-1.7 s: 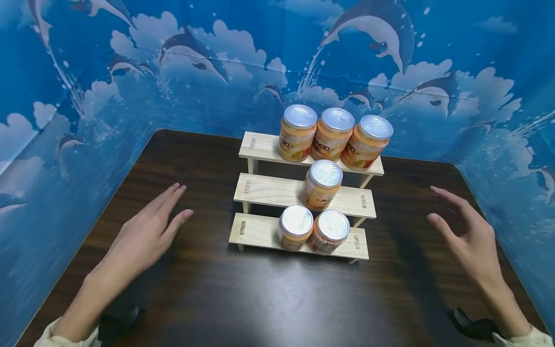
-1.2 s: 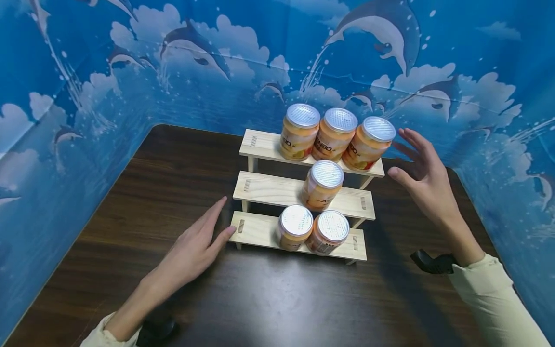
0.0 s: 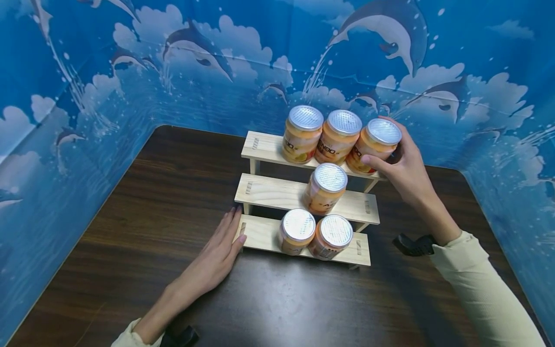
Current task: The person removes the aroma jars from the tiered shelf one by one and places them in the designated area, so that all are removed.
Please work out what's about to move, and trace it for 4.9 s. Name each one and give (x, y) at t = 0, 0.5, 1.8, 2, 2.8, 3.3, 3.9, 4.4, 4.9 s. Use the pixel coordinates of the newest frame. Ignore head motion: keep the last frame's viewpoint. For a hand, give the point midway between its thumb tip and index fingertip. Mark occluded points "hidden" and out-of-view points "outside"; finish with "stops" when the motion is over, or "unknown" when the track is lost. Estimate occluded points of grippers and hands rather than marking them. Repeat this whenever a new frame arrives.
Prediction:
orange aroma jar with silver lid: (375, 146) (375, 146) (450, 172) (452, 179) (433, 201) (425, 205) (424, 206) stops
right hand: (366, 136) (366, 134) (438, 160) (442, 167) (423, 190) (417, 194) (415, 195) stops

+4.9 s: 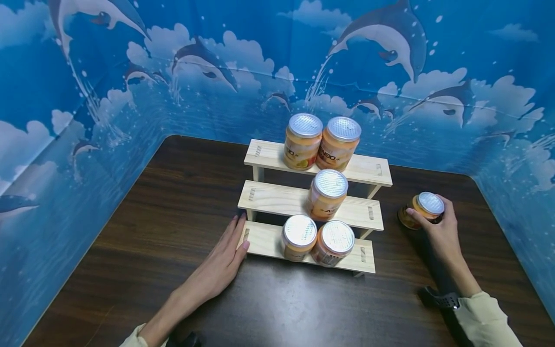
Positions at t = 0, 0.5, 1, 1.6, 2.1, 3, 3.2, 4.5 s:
orange aroma jar with silver lid: (338, 145) (338, 145) (338, 145) (338, 145) (338, 145) (340, 145) (341, 146) (456, 176)
right hand: (417, 201) (430, 180) (381, 149) (353, 128) (336, 131) (328, 139) (330, 139) (448, 168)

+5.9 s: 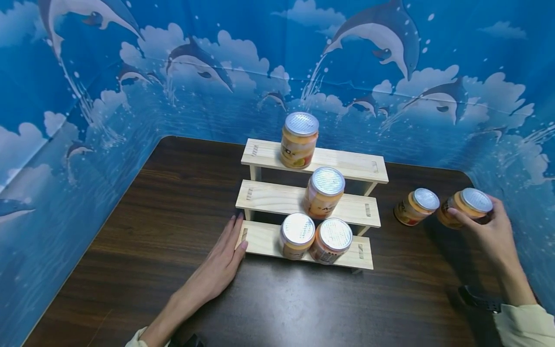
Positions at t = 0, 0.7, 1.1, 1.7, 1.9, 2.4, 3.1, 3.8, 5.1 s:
orange aroma jar with silver lid: (465, 208) (456, 211) (451, 212) stops
right hand: (456, 202) (451, 204) (443, 205) (441, 206) (442, 205) (460, 164) (360, 133) (301, 128) (304, 132)

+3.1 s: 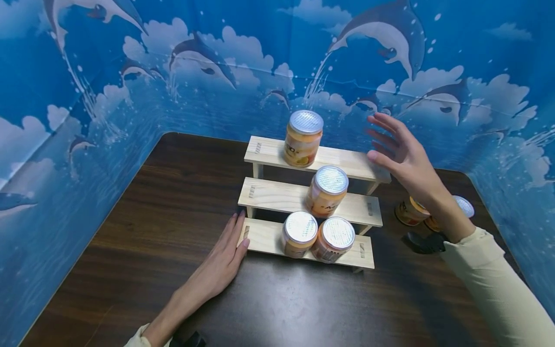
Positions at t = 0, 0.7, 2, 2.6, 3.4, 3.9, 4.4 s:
orange aroma jar with silver lid: (304, 139) (304, 139) (314, 138) (385, 132) (511, 181) (523, 217) hidden
right hand: (364, 132) (306, 127) (308, 130) (381, 125) (511, 174) (535, 211) unknown

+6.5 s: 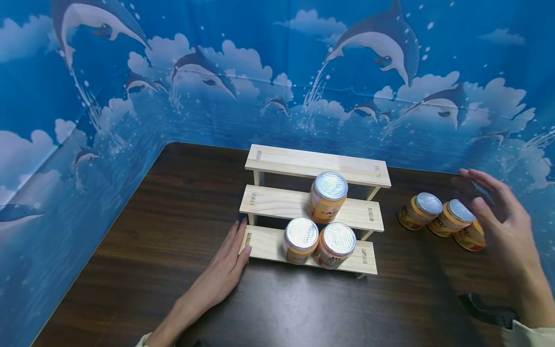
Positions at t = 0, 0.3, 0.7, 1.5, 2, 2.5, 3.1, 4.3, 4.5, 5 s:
orange aroma jar with silver lid: (327, 198) (327, 198) (327, 198) (327, 196) (330, 197) (359, 198) (427, 215) (437, 236) stops
right hand: (460, 186) (406, 188) (343, 192) (315, 189) (317, 190) (349, 190) (416, 206) (426, 229) stops

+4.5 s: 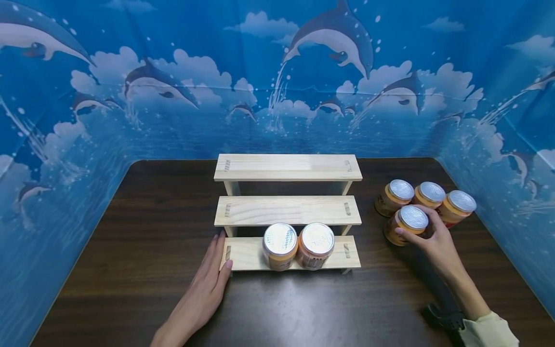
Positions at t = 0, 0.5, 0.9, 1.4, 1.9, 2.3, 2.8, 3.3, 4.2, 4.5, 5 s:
orange aroma jar with silver lid: (315, 246) (315, 246) (315, 246) (315, 246) (315, 246) (315, 246) (315, 246) (316, 245) (367, 238) (425, 228) (465, 230)
right hand: (399, 217) (400, 218) (400, 218) (410, 207) (356, 231) (333, 235) (306, 239) (301, 241) (357, 232) (417, 220) (460, 217)

